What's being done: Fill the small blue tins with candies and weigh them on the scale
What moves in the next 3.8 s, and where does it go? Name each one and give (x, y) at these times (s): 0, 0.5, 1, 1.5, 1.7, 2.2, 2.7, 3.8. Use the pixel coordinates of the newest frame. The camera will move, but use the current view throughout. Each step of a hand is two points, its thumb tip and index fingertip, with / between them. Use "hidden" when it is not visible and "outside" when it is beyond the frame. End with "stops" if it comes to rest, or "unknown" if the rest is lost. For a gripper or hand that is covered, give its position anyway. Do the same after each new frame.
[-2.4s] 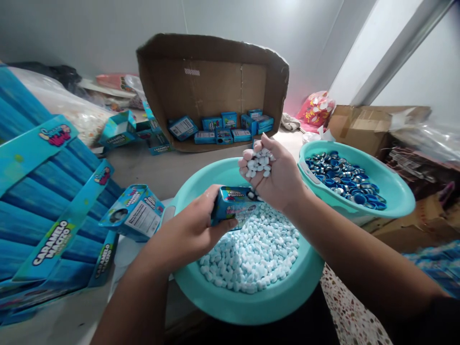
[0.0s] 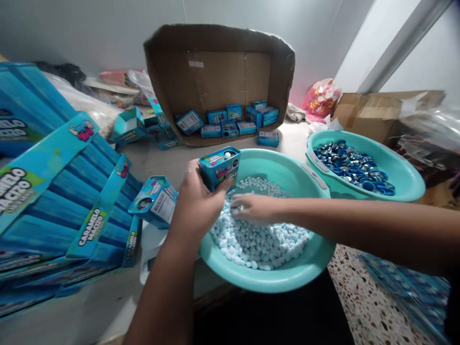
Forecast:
small blue candy tin: (220, 169) (222, 170) (221, 171) (250, 193) (245, 193) (247, 191) (246, 186) (234, 176)
handful of pale blue candies: hidden hidden (260, 179) (267, 164) (266, 167) (263, 169) (260, 167) hidden
left hand: (231, 177)/(213, 167) (227, 178)/(213, 168) (226, 179)/(213, 167) (250, 204)/(243, 188) (249, 203)/(243, 185) (248, 202)/(243, 183) (248, 198)/(241, 182) (241, 186)/(225, 170)
right hand: (230, 214)/(230, 206) (221, 254)/(235, 247) (244, 157)/(249, 173) (266, 138)/(265, 151) (268, 143)/(265, 153) (260, 141)/(257, 158) (258, 139)/(254, 163) (260, 142)/(252, 157)

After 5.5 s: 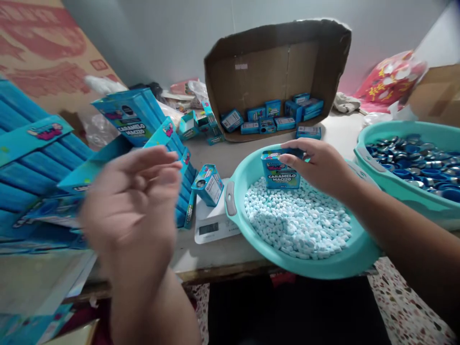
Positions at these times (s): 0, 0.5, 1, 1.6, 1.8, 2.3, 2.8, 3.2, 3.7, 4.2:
small blue candy tin: (208, 185) (209, 180) (219, 166) (231, 163) (230, 163) (228, 169) (207, 181) (209, 182) (209, 182) (206, 165)
left hand: (168, 169)/(159, 150) (216, 186)/(193, 165) (226, 178)/(227, 155) (231, 176)/(244, 160) (232, 174)/(247, 164) (227, 179)/(232, 158) (214, 185)/(194, 175) (190, 185)/(187, 175) (178, 184)/(189, 175) (210, 186)/(209, 159)
right hand: (279, 156)/(278, 151) (278, 148)/(278, 140) (275, 156)/(278, 151) (281, 149)/(285, 145) (280, 149)/(284, 150) (281, 150)/(285, 152) (282, 153)/(285, 154) (278, 161)/(282, 161) stops

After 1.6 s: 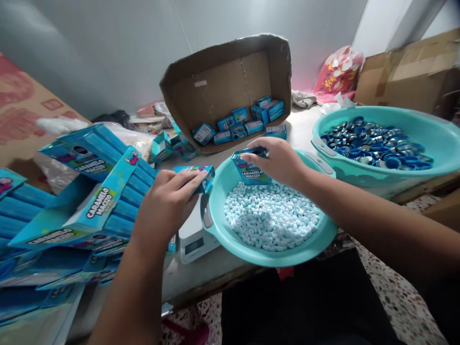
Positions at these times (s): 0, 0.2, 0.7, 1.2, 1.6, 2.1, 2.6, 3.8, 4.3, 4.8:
small blue candy tin: (252, 167) (251, 167) (251, 167) (252, 172) (251, 176) (248, 174) (248, 173) (248, 176) stops
small blue candy tin: (196, 178) (196, 179) (195, 185) (182, 200) (184, 200) (184, 200) (172, 186) (181, 200) stops
left hand: (200, 191)/(209, 173) (200, 188)/(213, 176) (197, 194)/(197, 173) (188, 202)/(168, 196) (162, 208)/(160, 198) (148, 211)/(162, 198) (182, 205)/(173, 180) (174, 207)/(153, 193) (150, 212)/(150, 199) (195, 209)/(177, 198)
right hand: (241, 156)/(246, 151) (240, 156)/(246, 155) (241, 156)/(247, 157) (243, 159)/(248, 159) (243, 166)/(248, 165) (243, 162)/(247, 161) (240, 162)/(246, 162) (242, 166)/(247, 163) (239, 172)/(243, 167) (239, 170)/(244, 166)

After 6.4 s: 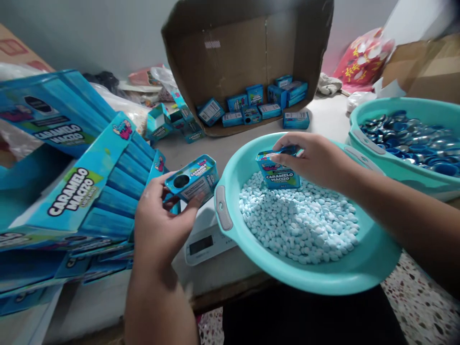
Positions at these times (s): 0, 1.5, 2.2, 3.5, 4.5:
small blue candy tin: (279, 169) (279, 170) (279, 171) (279, 172) (278, 180)
small blue candy tin: (193, 181) (192, 203) (199, 185) (185, 197) (191, 202)
left hand: (201, 196)/(184, 173) (203, 212)/(172, 176) (214, 200)/(229, 184) (156, 216)/(124, 181) (195, 204)/(183, 183)
right hand: (272, 157)/(276, 155) (272, 159)/(277, 155) (272, 160)/(276, 157) (272, 162)/(276, 157) (269, 172)/(269, 168)

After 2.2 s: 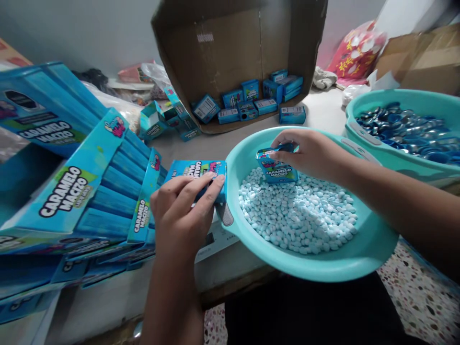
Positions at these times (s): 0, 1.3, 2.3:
small blue candy tin: (277, 165) (277, 166) (277, 174)
small blue candy tin: (198, 180) (183, 193) (189, 199)
left hand: (213, 195)/(228, 178) (154, 213)/(119, 177) (193, 201)/(181, 180)
right hand: (270, 154)/(274, 151) (270, 156)/(274, 151) (267, 167)/(267, 163)

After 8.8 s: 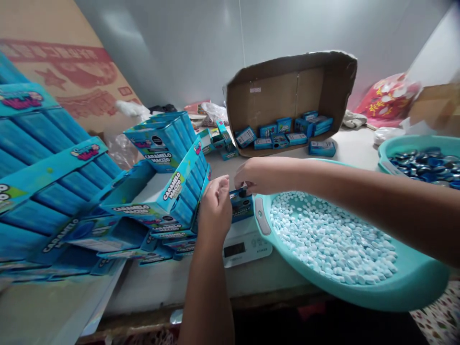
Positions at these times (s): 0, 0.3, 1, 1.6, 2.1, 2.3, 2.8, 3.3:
right hand: (248, 192)/(247, 195) (247, 190)/(244, 195) (298, 235)/(284, 221) (300, 230)/(296, 230) (265, 194)/(265, 197) (248, 190)/(239, 188) unknown

